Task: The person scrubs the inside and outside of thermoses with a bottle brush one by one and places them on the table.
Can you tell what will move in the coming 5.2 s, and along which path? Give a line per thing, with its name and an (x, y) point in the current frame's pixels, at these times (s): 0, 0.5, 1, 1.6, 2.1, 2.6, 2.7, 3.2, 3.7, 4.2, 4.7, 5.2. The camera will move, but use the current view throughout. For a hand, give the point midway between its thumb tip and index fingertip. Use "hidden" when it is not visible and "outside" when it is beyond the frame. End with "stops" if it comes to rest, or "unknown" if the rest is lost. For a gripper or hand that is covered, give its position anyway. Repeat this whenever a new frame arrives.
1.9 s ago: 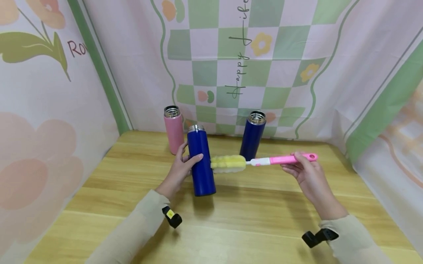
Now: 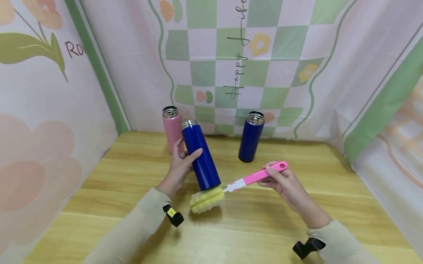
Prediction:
bottle brush with pink handle and yellow sponge: (239, 184) (244, 182) (249, 181) (249, 182) (241, 183) (244, 182) (246, 181) (251, 182) (255, 182) (266, 179) (272, 179) (274, 177)
blue thermos: (200, 156) (199, 158) (196, 159) (198, 158) (199, 155) (200, 156) (200, 157) (200, 157) (204, 154) (209, 146) (213, 138) (212, 135)
left hand: (200, 143) (199, 144) (197, 145) (198, 144) (199, 143) (200, 144) (200, 144) (203, 143) (209, 144) (217, 141) (221, 133) (221, 131)
right hand: (274, 170) (279, 169) (284, 168) (283, 168) (275, 171) (277, 170) (279, 170) (284, 171) (290, 171) (303, 170) (307, 171) (311, 168)

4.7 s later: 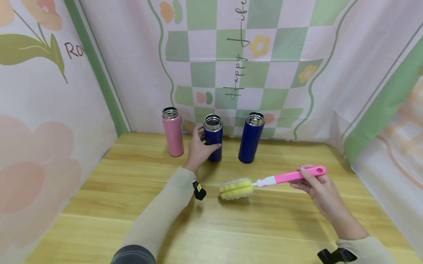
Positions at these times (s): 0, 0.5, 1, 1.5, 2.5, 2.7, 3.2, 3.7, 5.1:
bottle brush with pink handle and yellow sponge: (272, 180) (274, 178) (277, 177) (278, 178) (285, 175) (289, 176) (296, 177) (304, 177) (311, 174)
blue thermos: (251, 138) (251, 138) (251, 138) (251, 138) (251, 138) (251, 138) (251, 138) (251, 138) (247, 147)
left hand: (221, 134) (221, 132) (221, 130) (221, 130) (219, 133) (224, 137) (250, 140) (254, 138) (255, 146)
right hand: (307, 172) (311, 169) (313, 169) (313, 170) (322, 168) (327, 169) (334, 170) (341, 169) (354, 166)

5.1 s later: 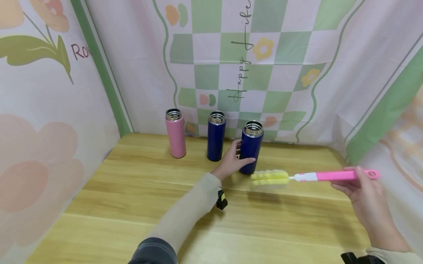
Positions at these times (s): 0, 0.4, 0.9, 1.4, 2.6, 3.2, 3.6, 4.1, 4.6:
bottle brush with pink handle and yellow sponge: (313, 177) (314, 175) (317, 172) (325, 163) (306, 168) (291, 167) (280, 163) (261, 163) (256, 164)
blue thermos: (250, 149) (243, 153) (231, 156) (228, 158) (225, 168) (226, 169) (225, 166) (236, 166) (232, 166)
left hand: (257, 148) (250, 153) (237, 158) (230, 161) (227, 169) (229, 169) (227, 167) (236, 168) (233, 168)
right hand: (357, 170) (358, 167) (362, 165) (375, 163) (352, 165) (333, 161) (319, 158) (285, 159) (282, 159)

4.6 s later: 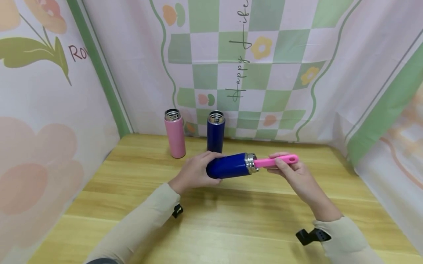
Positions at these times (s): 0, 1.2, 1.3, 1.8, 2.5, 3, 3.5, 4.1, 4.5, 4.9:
bottle brush with pink handle and yellow sponge: (255, 164) (267, 158) (268, 158) (272, 159) (274, 162) (268, 162) (257, 165) (248, 168) stops
blue thermos: (231, 166) (216, 164) (216, 164) (216, 165) (217, 167) (216, 168) (217, 169) (224, 171) stops
left hand: (232, 168) (217, 165) (217, 166) (217, 167) (218, 169) (218, 169) (218, 171) (224, 172) stops
right hand: (282, 158) (305, 152) (307, 151) (314, 151) (312, 155) (306, 157) (292, 160) (271, 163) (272, 162) (284, 159)

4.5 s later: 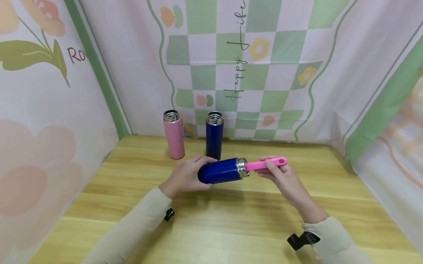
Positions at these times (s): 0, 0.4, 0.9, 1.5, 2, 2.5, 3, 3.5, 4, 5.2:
bottle brush with pink handle and yellow sponge: (247, 167) (249, 166) (258, 162) (271, 159) (285, 158) (292, 158) (303, 161) (289, 158) (286, 151) (298, 160)
blue thermos: (223, 171) (220, 170) (217, 168) (216, 167) (217, 167) (216, 169) (210, 170) (214, 171) (216, 172) (214, 165)
left hand: (223, 173) (221, 173) (218, 171) (217, 169) (218, 169) (217, 171) (210, 171) (214, 173) (217, 172) (216, 168)
right hand: (271, 161) (282, 158) (294, 155) (310, 151) (328, 149) (335, 149) (348, 150) (331, 151) (328, 148) (339, 152)

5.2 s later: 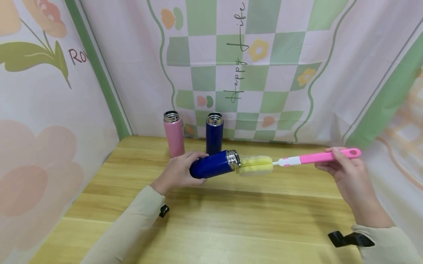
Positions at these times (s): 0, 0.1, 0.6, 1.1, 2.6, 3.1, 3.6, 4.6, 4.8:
bottle brush with pink handle and yellow sponge: (297, 160) (297, 160) (295, 164) (290, 159) (295, 151) (299, 152) (302, 150) (298, 148) (296, 150)
blue thermos: (214, 165) (214, 165) (214, 166) (215, 167) (218, 165) (215, 160) (216, 161) (225, 166) (226, 165)
left hand: (216, 168) (216, 168) (216, 169) (217, 170) (218, 168) (219, 163) (224, 160) (230, 158) (229, 157)

